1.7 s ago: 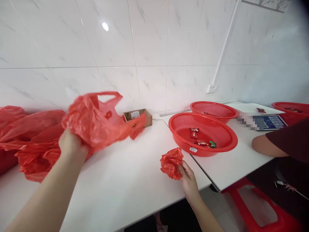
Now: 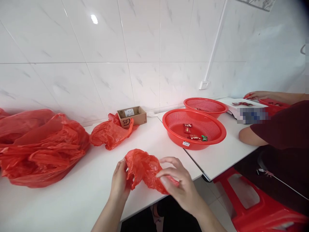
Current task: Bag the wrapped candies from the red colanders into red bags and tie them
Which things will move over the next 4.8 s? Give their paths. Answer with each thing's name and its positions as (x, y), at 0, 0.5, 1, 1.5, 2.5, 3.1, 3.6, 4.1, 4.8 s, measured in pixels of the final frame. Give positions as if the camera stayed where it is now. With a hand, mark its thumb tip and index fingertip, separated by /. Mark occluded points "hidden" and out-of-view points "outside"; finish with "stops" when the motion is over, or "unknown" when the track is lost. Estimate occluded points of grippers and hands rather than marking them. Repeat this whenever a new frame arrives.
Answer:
red plastic bag: (146, 171) (151, 170) (146, 179) (154, 177) (151, 175) (160, 177) (157, 177) (156, 164) (150, 165)
red-white and dark wrapped candies: (195, 137) (195, 137) (195, 137) (195, 137) (195, 137) (193, 142) (191, 144) (180, 129) (161, 158)
left hand: (129, 158)/(128, 163) (122, 162)/(120, 164) (128, 163)/(133, 159) (131, 162)/(136, 167) (123, 173)/(131, 165) (135, 166)/(141, 160) (133, 162)/(136, 157) (131, 160)/(134, 153) (131, 167)/(136, 152)
right hand: (163, 175)/(157, 177) (174, 161)/(179, 143) (174, 172)/(161, 150) (156, 178)/(147, 167) (174, 190)/(156, 178) (190, 140)/(184, 133) (195, 152)/(189, 146) (174, 124)/(173, 124) (164, 135)/(160, 132)

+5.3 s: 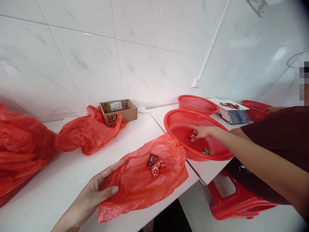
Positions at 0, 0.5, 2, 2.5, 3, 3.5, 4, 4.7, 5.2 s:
red plastic bag: (144, 178) (143, 177) (147, 174) (148, 173) (148, 173) (147, 176) (145, 179) (148, 177) (146, 175)
red plastic colander: (199, 134) (199, 134) (199, 134) (199, 134) (199, 134) (199, 134) (210, 142) (189, 128) (194, 140)
green wrapped candy: (207, 152) (207, 152) hidden hidden (189, 142) (129, 185) (129, 185) (129, 185) hidden
left hand: (119, 183)/(125, 161) (119, 180)/(125, 160) (119, 180)/(122, 157) (119, 181)/(122, 156) (120, 181)/(123, 157) (119, 182)/(121, 156) (120, 182)/(121, 157) (118, 184)/(119, 167) (104, 173)/(113, 163)

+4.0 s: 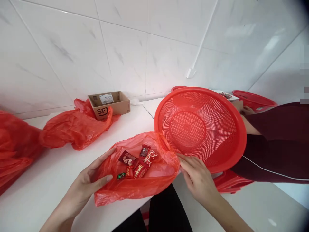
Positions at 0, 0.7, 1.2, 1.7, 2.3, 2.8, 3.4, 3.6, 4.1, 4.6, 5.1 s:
red plastic bag: (138, 169) (141, 167) (138, 165) (118, 165) (113, 166) (109, 202) hidden hidden outside outside (107, 229)
red plastic colander: (199, 131) (168, 113) stops
left hand: (112, 174)/(112, 150) (110, 175)/(111, 160) (94, 166)/(105, 156) (44, 107)/(47, 90) (35, 106)/(37, 102) unknown
right hand: (187, 167)/(172, 157) (163, 132)/(158, 124) (166, 146)/(164, 131) (178, 108)/(174, 94) (161, 96)/(157, 86) (169, 172)/(159, 146) unknown

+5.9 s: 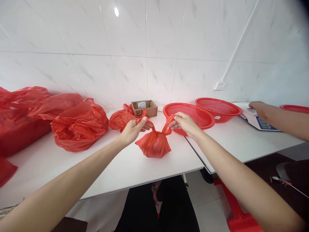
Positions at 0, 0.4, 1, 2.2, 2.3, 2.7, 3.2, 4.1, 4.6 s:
red plastic bag: (154, 143) (157, 151) (154, 152) (156, 159) (156, 159) (156, 159) (156, 160) (161, 168) (159, 166)
left hand: (147, 117)/(151, 127) (152, 145)/(150, 142) (136, 152)/(142, 149) (157, 153)/(157, 146) (157, 154)/(157, 147) (157, 154)/(157, 146) (157, 154)/(157, 146) (147, 163)/(153, 153) (156, 162)/(157, 150)
right hand: (175, 117)/(173, 119) (170, 141)/(173, 139) (172, 145)/(173, 141) (159, 147)/(158, 141) (158, 148)/(158, 141) (158, 149)/(157, 142) (158, 149)/(157, 143) (179, 139)/(178, 139) (175, 141)/(175, 140)

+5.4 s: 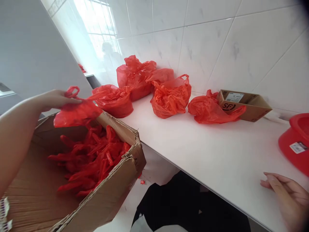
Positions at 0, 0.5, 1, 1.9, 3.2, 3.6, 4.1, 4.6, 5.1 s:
red plastic bag: (77, 112) (73, 152) hidden hidden hidden hidden hidden hidden hidden
red plastic bag: hidden hidden hidden (176, 54) (252, 167) (272, 181) (243, 166) (242, 166) (239, 163)

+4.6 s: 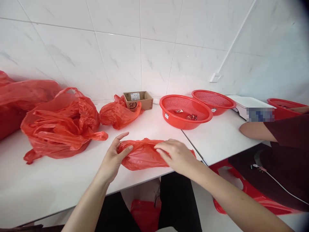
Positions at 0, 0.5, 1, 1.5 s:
red plastic bag: (146, 155) (146, 151) (165, 151) (158, 151)
left hand: (134, 146)/(129, 133) (122, 150)/(123, 142) (147, 148)/(145, 148) (132, 153)/(140, 144)
right hand: (159, 148)/(153, 150) (169, 154)/(163, 151) (164, 186)/(156, 179) (178, 149)/(166, 143)

